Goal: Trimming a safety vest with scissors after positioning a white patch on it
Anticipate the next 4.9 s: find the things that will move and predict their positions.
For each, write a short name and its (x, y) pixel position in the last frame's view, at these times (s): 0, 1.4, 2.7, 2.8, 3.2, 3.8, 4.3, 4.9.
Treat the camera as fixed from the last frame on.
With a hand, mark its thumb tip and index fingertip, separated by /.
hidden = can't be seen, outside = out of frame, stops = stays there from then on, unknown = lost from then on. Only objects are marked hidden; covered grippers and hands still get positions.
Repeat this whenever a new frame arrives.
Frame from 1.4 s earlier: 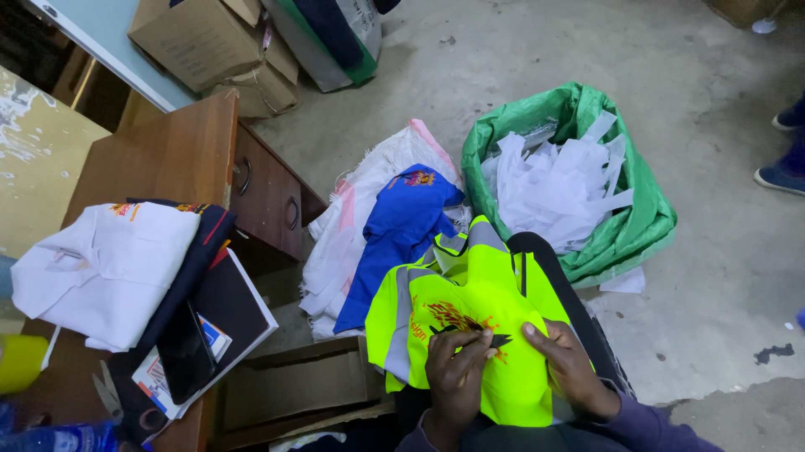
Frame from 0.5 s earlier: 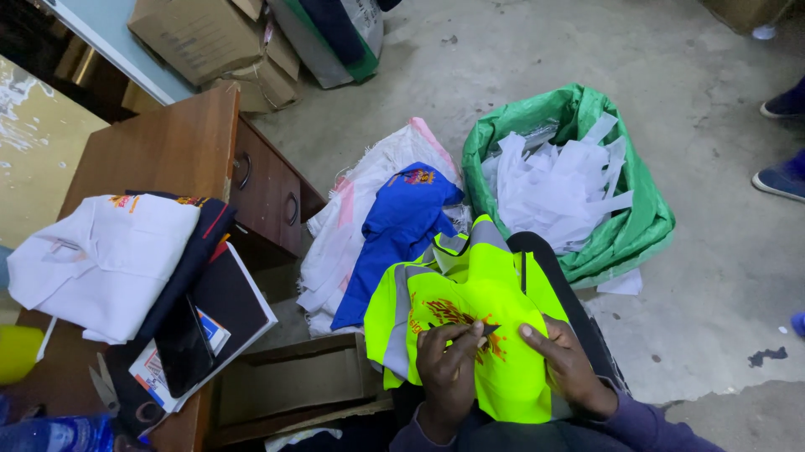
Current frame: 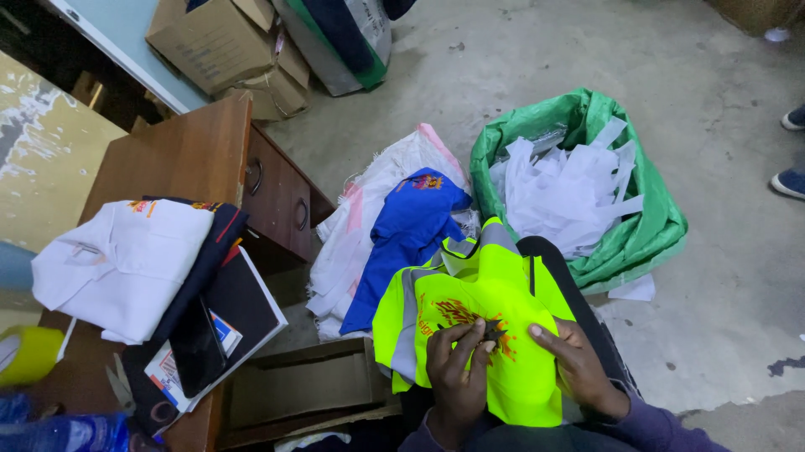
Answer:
small black thread snips: (483, 334) (477, 322) (494, 338) (495, 337) (499, 336) (496, 333) (494, 335) (441, 325)
left hand: (488, 339)/(480, 322) (483, 324)/(477, 307) (496, 346)/(492, 326) (497, 345)/(494, 325) (504, 341)/(497, 322) (499, 339)/(496, 323) (497, 338)/(495, 323) (445, 330)/(441, 312)
right hand: (528, 330)/(509, 322) (513, 368)/(498, 355) (527, 345)/(514, 311) (525, 349)/(514, 311) (521, 350)/(515, 314) (513, 346)/(515, 319) (515, 346)/(513, 319) (539, 313)/(511, 303)

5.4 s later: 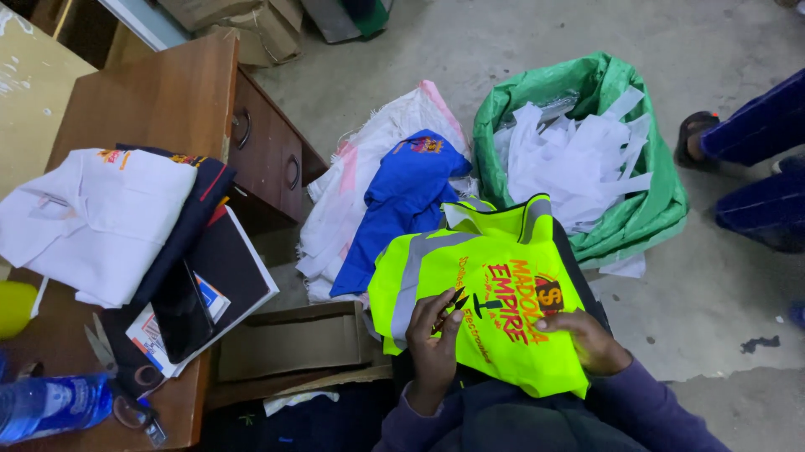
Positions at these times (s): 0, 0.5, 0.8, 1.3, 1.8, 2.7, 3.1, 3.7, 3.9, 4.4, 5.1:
small black thread snips: (450, 308) (461, 318) (470, 318) (477, 324) (483, 327) (483, 327) (475, 320) (480, 313) (483, 315) (496, 321) (500, 323)
left hand: (458, 312)/(453, 291) (465, 323)/(464, 303) (476, 327)/(475, 306) (481, 332)/(480, 312) (483, 334)/(481, 315) (484, 332)/(485, 320) (475, 327)/(471, 313) (480, 321)/(477, 306) (482, 319)/(481, 305) (493, 329)/(490, 310) (499, 329)/(497, 310)
right hand: (539, 326)/(521, 322) (541, 304)/(515, 296) (527, 320)/(505, 314) (543, 320)/(509, 308) (544, 324)/(521, 311) (535, 325)/(516, 315) (534, 322)/(514, 310) (528, 327)/(508, 309) (527, 329)/(506, 306) (532, 321)/(512, 304) (535, 312)/(515, 294)

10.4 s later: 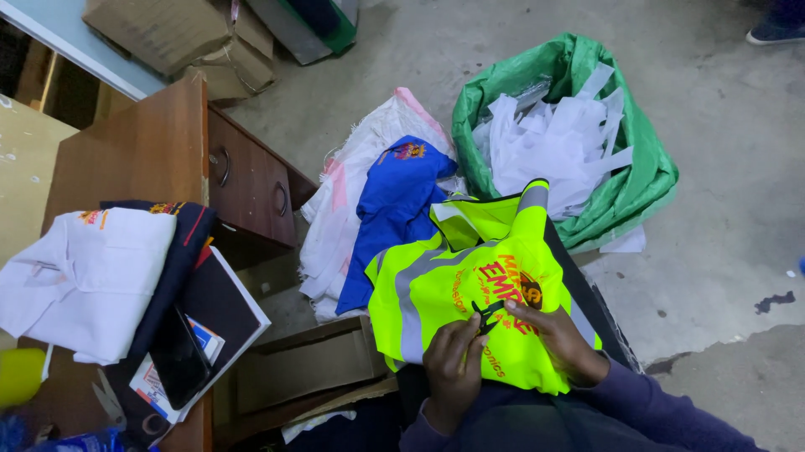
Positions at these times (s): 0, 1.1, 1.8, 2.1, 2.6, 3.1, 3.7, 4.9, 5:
left hand: (485, 334)/(481, 317) (502, 340)/(490, 321) (494, 337)/(487, 321) (492, 336)/(487, 320) (479, 335)/(473, 317) (469, 327)/(468, 308) (467, 331)/(467, 310) stops
right hand: (518, 320)/(506, 302) (509, 302)/(502, 292) (518, 321)/(508, 302) (512, 310)/(502, 299) (512, 325)/(487, 306) (504, 330)/(484, 302) stops

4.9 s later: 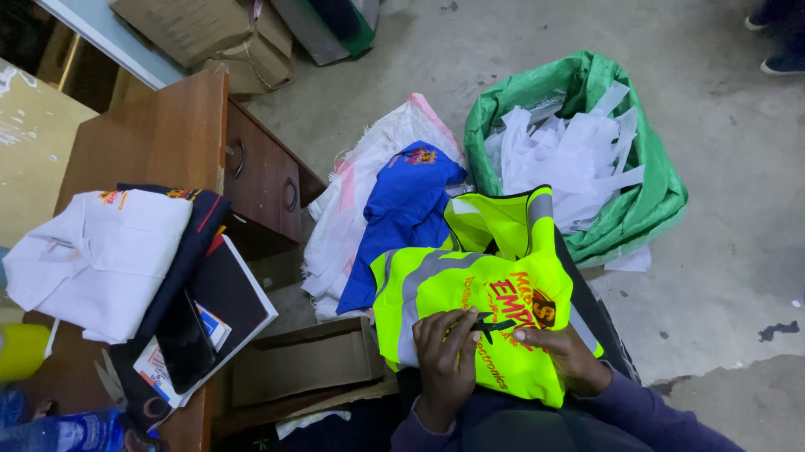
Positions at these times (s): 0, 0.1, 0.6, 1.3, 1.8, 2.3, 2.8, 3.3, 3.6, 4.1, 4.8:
neon yellow safety vest: (481, 291) (481, 291) (481, 293) (478, 294) (475, 293) (476, 299) (475, 299) (475, 299) (474, 299) (477, 303) (485, 313)
small black thread snips: (479, 324) (480, 322) (481, 324) (476, 321) (464, 312) (481, 320) (479, 317) (477, 319) (475, 316) (430, 308) (525, 357)
left hand: (475, 330)/(476, 310) (474, 330)/(476, 310) (479, 330)/(479, 310) (473, 323)/(471, 309) (465, 319)/(465, 300) (483, 328)/(477, 306) (480, 326)/(473, 304) (476, 323)/(473, 308) (473, 323)/(470, 308) (441, 317)/(435, 296) (531, 378)/(549, 340)
right hand: (512, 335)/(493, 304) (512, 334)/(493, 305) (511, 336)/(494, 305) (508, 337)/(491, 302) (529, 353)/(499, 307) (536, 359)/(499, 318) (532, 358)/(495, 317) (529, 359)/(493, 318) (530, 362)/(498, 332) (536, 351)/(512, 329) (543, 283)/(496, 278)

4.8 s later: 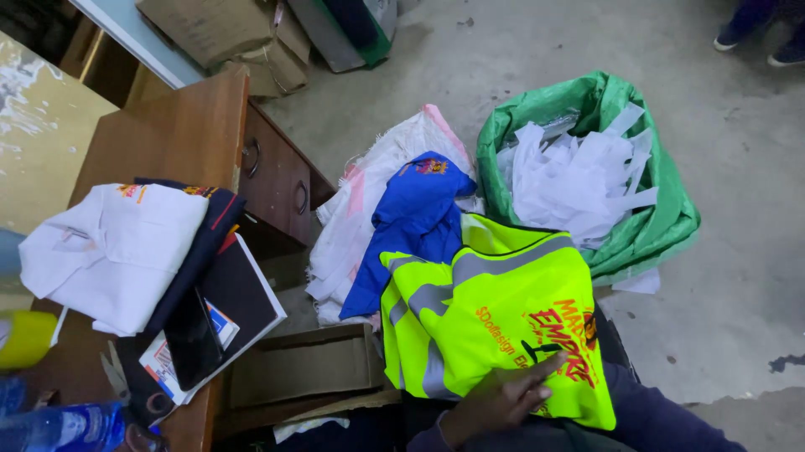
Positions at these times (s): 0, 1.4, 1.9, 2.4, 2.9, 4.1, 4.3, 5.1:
neon yellow safety vest: (497, 324) (497, 337) (492, 341) (511, 307) (492, 314) (489, 308) (511, 326) (502, 319)
small black thread snips: (535, 370) hidden hidden hidden (502, 335) (486, 339) (474, 338) (423, 335)
white backing patch: hidden hidden hidden (467, 356) hidden (527, 322) (478, 316) (503, 348)
left hand: (541, 392)/(561, 354) (471, 295)/(480, 271) (406, 244)/(413, 257) (551, 415)/(554, 409) (508, 345)/(509, 344) (506, 368)/(509, 329) (468, 346)/(451, 313) (443, 331)/(446, 329)
right hand: (560, 297)/(509, 289) (524, 317)/(541, 313) (531, 289)/(559, 296) (612, 193)/(607, 204) (533, 324)/(537, 306) (478, 319)/(466, 312) (507, 295)/(499, 288) (527, 336)/(523, 332)

